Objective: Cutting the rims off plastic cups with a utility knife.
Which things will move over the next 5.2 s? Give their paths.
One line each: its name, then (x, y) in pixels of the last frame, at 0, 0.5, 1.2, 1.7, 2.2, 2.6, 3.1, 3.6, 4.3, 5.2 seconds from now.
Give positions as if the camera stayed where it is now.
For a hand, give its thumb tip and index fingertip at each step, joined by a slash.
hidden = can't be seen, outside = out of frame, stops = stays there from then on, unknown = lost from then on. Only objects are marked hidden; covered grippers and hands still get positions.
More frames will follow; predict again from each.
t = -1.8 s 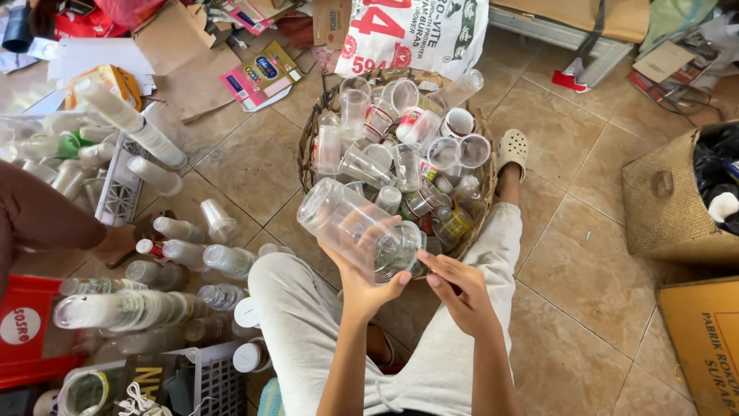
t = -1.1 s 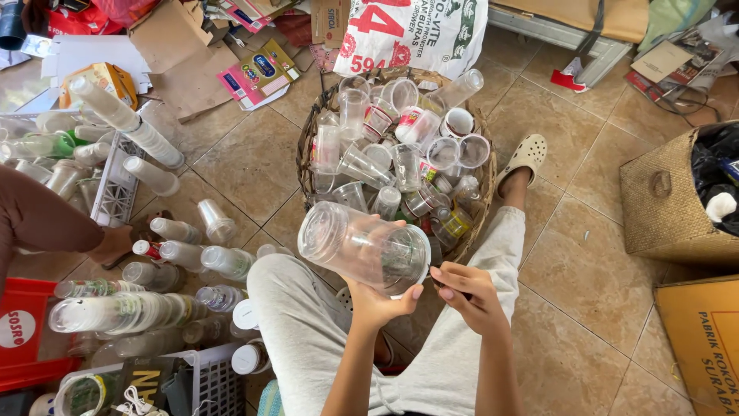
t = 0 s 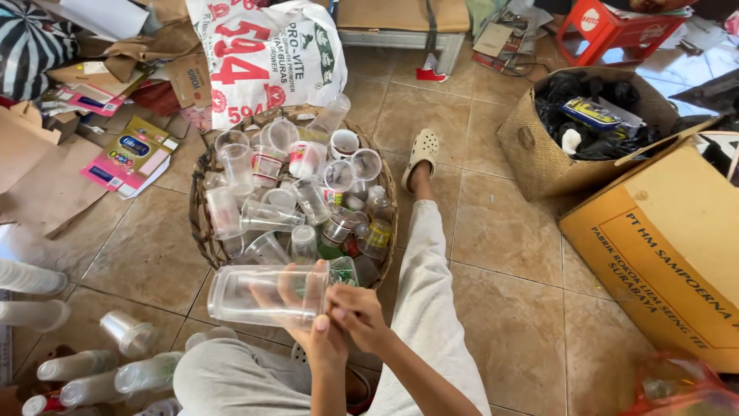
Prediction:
large clear plastic cup: (269, 295) (276, 288) (267, 291) (282, 282) (300, 272) (293, 274) (274, 285) (106, 403) outside (63, 415)
red utility knife: hidden hidden hidden (349, 309) (345, 301) (342, 296) (339, 290) (344, 310) (311, 326) (316, 320)
left hand: (326, 317)/(254, 285) (320, 318)/(255, 285) (303, 318)/(276, 275) (284, 305)/(311, 266) (330, 301)/(298, 269) (336, 293)/(297, 271) (313, 279)/(273, 289) (119, 402)/(136, 372) outside (117, 394)/outside
right hand: (331, 312)/(326, 313) (332, 313)/(322, 299) (328, 300)/(314, 284) (337, 308)/(322, 293) (338, 301)/(326, 285) (336, 292)/(330, 270) (335, 283)/(330, 260) (329, 281)/(319, 253) (294, 300)/(282, 277) (300, 292)/(287, 271)

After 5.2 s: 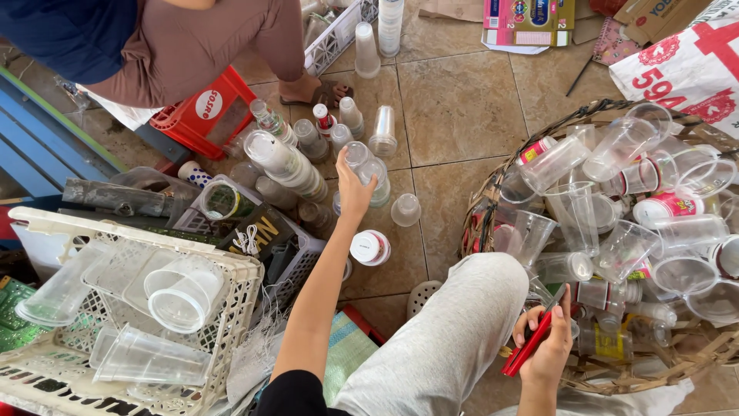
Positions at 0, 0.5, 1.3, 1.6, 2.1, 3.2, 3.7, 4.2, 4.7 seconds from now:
large clear plastic cup: (364, 164) (364, 165) (236, 143) (256, 154) (271, 153) (276, 160) stops
red utility knife: (532, 336) (536, 335) (530, 336) (527, 334) (529, 336) (543, 348) (599, 404) (551, 394) (554, 393)
clear tub of green trimmings: (542, 319) (542, 319) (542, 319) (542, 319) (542, 319) (542, 319) (542, 319) (542, 319) (554, 331)
left hand: (374, 178)/(346, 148) (376, 178)/(349, 151) (264, 153)/(206, 134) (277, 163)/(234, 142) (292, 167)/(258, 142) (295, 154)/(275, 141) (402, 174)/(389, 143) (519, 295)/(531, 278) (533, 333)/(545, 293)
right hand: (557, 309)/(565, 279) (559, 309)/(568, 280) (553, 308)/(561, 278) (550, 306)/(557, 276) (552, 306)/(559, 277) (569, 319)/(573, 287) (650, 385)/(660, 362) (592, 373)/(599, 363) (592, 375)/(603, 363)

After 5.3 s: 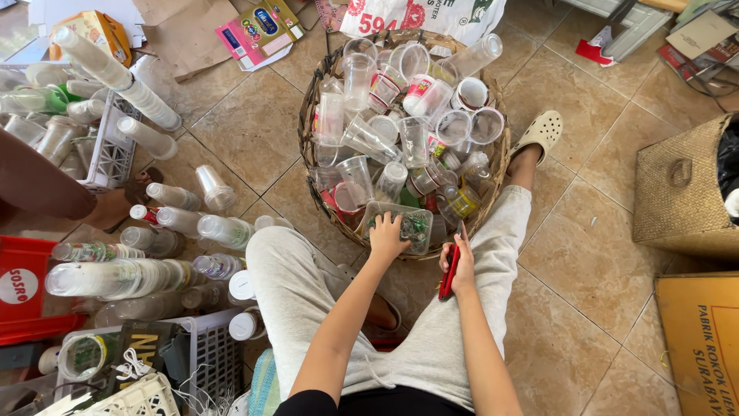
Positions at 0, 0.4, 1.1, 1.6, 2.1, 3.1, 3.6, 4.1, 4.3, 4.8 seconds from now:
red utility knife: (450, 267) (452, 267) (436, 265) (431, 268) (436, 269) (433, 268) (420, 234) (419, 233) (419, 233) (420, 252)
left hand: (408, 242)/(399, 218) (400, 226)/(397, 221) (397, 219)/(397, 217) (403, 223)/(404, 222) (408, 225)/(409, 228) (412, 231)/(414, 231) (409, 228)/(410, 229) (388, 232)/(397, 235) (389, 229)/(392, 227) (389, 210)/(385, 196)
right hand: (458, 234)/(463, 220) (459, 236)/(464, 221) (438, 234)/(436, 215) (430, 239)/(419, 215) (439, 237)/(424, 217) (433, 236)/(421, 222) (415, 236)/(414, 223) (438, 230)/(436, 217) (417, 232)/(412, 226) (412, 217)/(406, 237)

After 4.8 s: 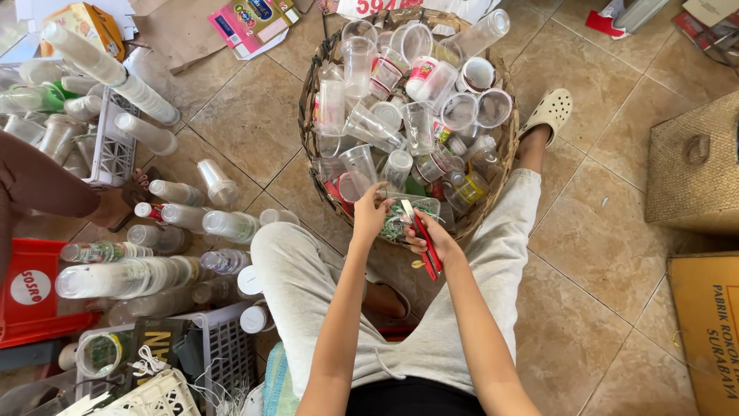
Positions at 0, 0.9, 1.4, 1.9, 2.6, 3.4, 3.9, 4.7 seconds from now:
red utility knife: (424, 242) (441, 253) stops
left hand: (391, 200)/(387, 186) (398, 201)/(391, 190) (401, 202)/(401, 195) (395, 216)/(403, 202) (409, 250)/(406, 244) (416, 253)/(414, 252) (427, 265)/(423, 262) (424, 261)/(424, 259)
right hand: (415, 206)/(409, 227) (444, 208)/(408, 214) (429, 225)/(413, 218) (440, 217)/(437, 226) (445, 220)/(444, 232) stops

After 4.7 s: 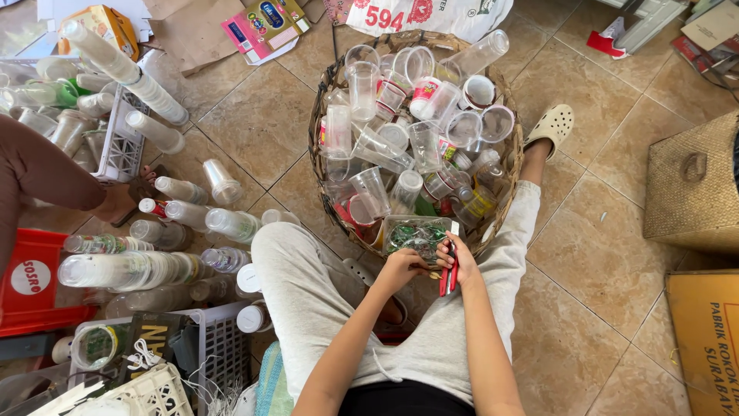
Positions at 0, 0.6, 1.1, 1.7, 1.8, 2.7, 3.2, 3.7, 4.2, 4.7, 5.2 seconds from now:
red utility knife: (449, 262) (451, 262) (451, 262) (451, 262) (450, 262) (449, 264) (452, 262) (452, 261) (453, 264) (456, 225) (473, 246)
clear tapered plastic cup: (381, 150) (381, 150) (381, 150) (381, 150) (381, 150) (381, 150) (381, 150) (384, 132) (393, 110) (401, 194) (387, 177)
left hand: (427, 271)/(427, 268) (423, 272)/(421, 266) (424, 272)/(419, 263) (419, 268)/(413, 264) (420, 268)/(412, 264) (433, 255)/(415, 246) (362, 149)/(357, 143) (360, 147)/(356, 149) (363, 125)/(359, 129) (379, 161)/(384, 165) (406, 215)/(406, 216)
right hand: (448, 230)/(446, 242) (451, 230)/(448, 241) (451, 229)/(449, 241) (449, 229)/(444, 243) (449, 229)/(444, 243) (448, 228)/(444, 242) (451, 230)/(447, 242) (452, 231)/(447, 242) (453, 232)/(447, 244) (456, 175)/(450, 177) (472, 205)/(467, 204)

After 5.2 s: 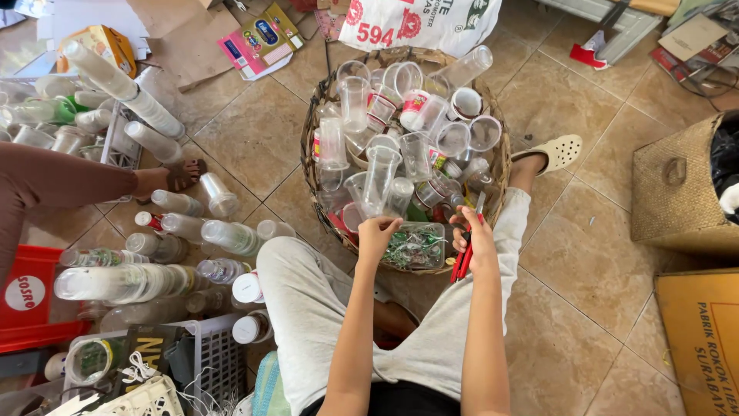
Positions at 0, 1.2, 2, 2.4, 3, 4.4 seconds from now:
red utility knife: (466, 248) (483, 247) (475, 223) (487, 238) (482, 232) (484, 225)
clear tapered plastic cup: (380, 179) (381, 173) (420, 180) (427, 209) (430, 187) (439, 178)
left hand: (401, 219)/(400, 221) (389, 190)/(361, 169) (423, 220)/(400, 167) (413, 237)/(402, 185) (399, 213)/(397, 201) (409, 213)/(394, 195)
right hand: (465, 208)/(460, 207) (484, 208)/(475, 206) (461, 185)/(468, 176) (464, 212)/(477, 198) (459, 208)/(469, 199) (465, 204)/(472, 218)

